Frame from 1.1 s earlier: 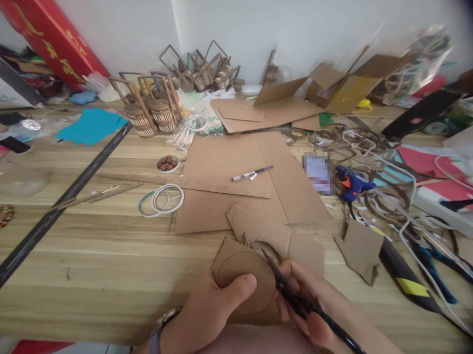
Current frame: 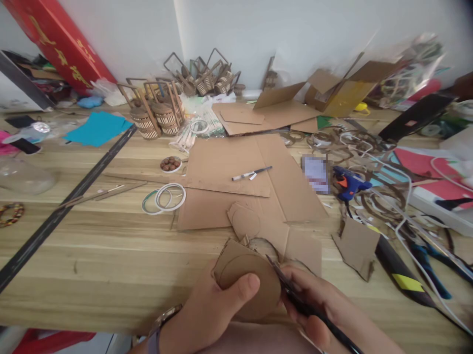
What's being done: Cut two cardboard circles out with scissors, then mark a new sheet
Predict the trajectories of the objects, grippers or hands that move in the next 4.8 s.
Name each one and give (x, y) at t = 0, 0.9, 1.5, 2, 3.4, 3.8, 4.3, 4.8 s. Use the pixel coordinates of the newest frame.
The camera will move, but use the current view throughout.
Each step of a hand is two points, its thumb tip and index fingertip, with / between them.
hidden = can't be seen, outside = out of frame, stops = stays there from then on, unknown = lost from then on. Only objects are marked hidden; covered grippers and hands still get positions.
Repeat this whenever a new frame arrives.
stacked round cardboard pieces: (248, 281) (251, 282) (252, 285) (253, 286) (253, 288) (254, 290) (255, 291) (256, 294)

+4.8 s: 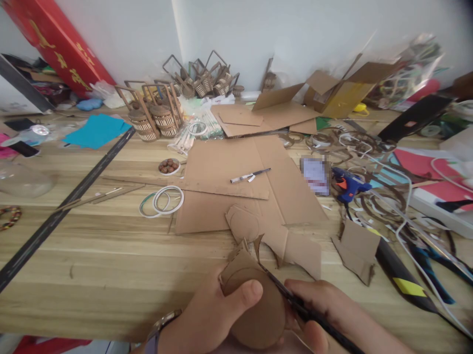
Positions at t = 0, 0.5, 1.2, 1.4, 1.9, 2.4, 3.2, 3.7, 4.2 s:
black scissors: (302, 310) (302, 309) (295, 297) (289, 301) (289, 299) (291, 301) (292, 302) (293, 303) hidden
stacked round cardboard pieces: (253, 301) (254, 303) (246, 277) (241, 275) (243, 277) (243, 279) (244, 282) (245, 284) (247, 288)
left hand: (265, 278)/(269, 273) (269, 283)/(275, 281) (253, 262)/(259, 255) (253, 263)/(247, 253) (257, 266)/(250, 254) (257, 268)/(251, 255) (259, 269)/(253, 256) (259, 271)/(250, 257) (261, 276)/(251, 261)
right hand: (279, 309)/(293, 328) (286, 322)/(300, 330) (283, 306)/(286, 308) (274, 308)/(276, 312) (278, 310)/(273, 317) (279, 308)/(270, 317) (283, 313)/(279, 325) (285, 320)/(279, 325) unknown

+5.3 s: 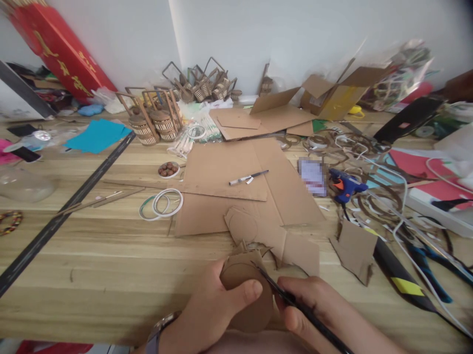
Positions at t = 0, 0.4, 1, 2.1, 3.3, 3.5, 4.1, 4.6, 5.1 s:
stacked round cardboard pieces: (248, 292) (244, 282) (241, 281) (243, 282) (247, 289) stops
left hand: (266, 283)/(261, 268) (259, 274)/(257, 261) (256, 268)/(253, 259) (257, 269)/(250, 260) (262, 273)/(257, 261) (264, 275)/(258, 265) (265, 280)/(260, 269) stops
right hand: (275, 315)/(293, 321) (279, 310)/(290, 313) (285, 313)/(276, 304) (268, 300)/(274, 315) (262, 309)/(286, 315) (286, 317)/(287, 313) (288, 318)/(295, 311) stops

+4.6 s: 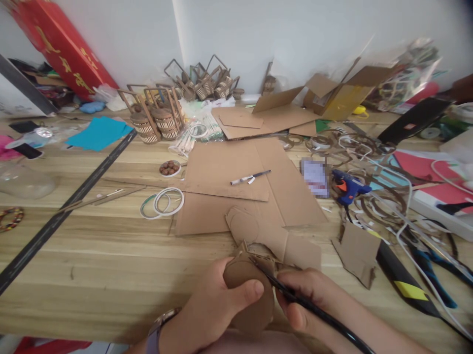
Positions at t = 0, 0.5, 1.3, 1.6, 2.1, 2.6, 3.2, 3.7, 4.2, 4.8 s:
black scissors: (299, 298) (298, 298) (298, 299) (299, 301) (287, 295) (287, 295) (290, 294) (317, 277) (299, 280) (307, 302)
stacked round cardboard pieces: (249, 294) (248, 294) (249, 297) (250, 298) (241, 278) (240, 279) (241, 285) (234, 273) (246, 298) (236, 272)
left hand: (267, 284)/(260, 271) (266, 284)/(261, 270) (267, 287)/(262, 271) (268, 289)/(263, 278) (252, 262)/(254, 256) (254, 261)/(250, 259) (251, 263)/(253, 265) (240, 250)/(243, 254) (257, 275)/(259, 272) (243, 252)/(244, 254)
right hand: (293, 320)/(296, 315) (290, 320)/(294, 315) (292, 321)/(295, 315) (296, 326)/(301, 316) (272, 306)/(283, 310) (280, 307)/(275, 308) (292, 311)/(274, 301) (288, 280)/(290, 282) (271, 272)/(270, 281) (280, 296)/(291, 312)

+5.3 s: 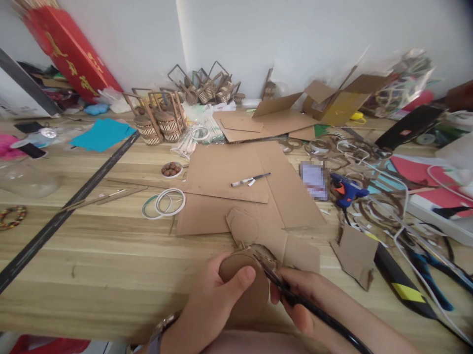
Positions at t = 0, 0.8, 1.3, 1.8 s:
black scissors: (299, 300) (291, 300) (291, 302) (293, 308)
stacked round cardboard pieces: (245, 283) (247, 292) (249, 294) (250, 298)
left hand: (257, 265)/(253, 264) (260, 272)/(256, 272) (262, 276)/(259, 275) (265, 279)/(262, 281)
right hand: (287, 311)/(277, 309) (299, 311)/(282, 320) (302, 308)/(280, 318) (299, 312)/(287, 319)

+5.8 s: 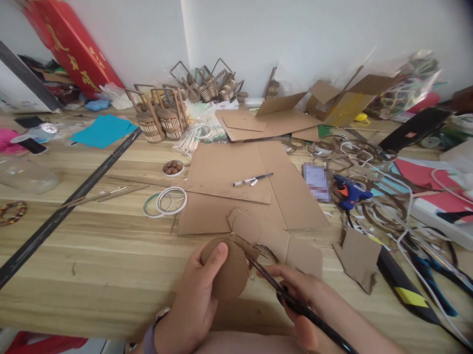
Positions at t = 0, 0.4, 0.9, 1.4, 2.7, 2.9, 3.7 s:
black scissors: (294, 304) (302, 278) (298, 268) (310, 305) (287, 301) (288, 302) (292, 307)
stacked round cardboard pieces: (225, 268) (244, 285) (243, 294) (239, 279) (247, 295) (247, 296) (248, 301)
left hand: (230, 242)/(232, 245) (253, 263)/(251, 261) (252, 271)/(250, 270) (245, 260)/(245, 260) (256, 275)/(251, 274) (256, 274)/(252, 273) (258, 280)/(252, 278)
right hand: (269, 282)/(259, 282) (270, 275)/(269, 275) (267, 267)/(270, 264) (293, 308)/(294, 312) (285, 324)/(249, 293) (278, 323)/(257, 282) (296, 331)/(264, 323)

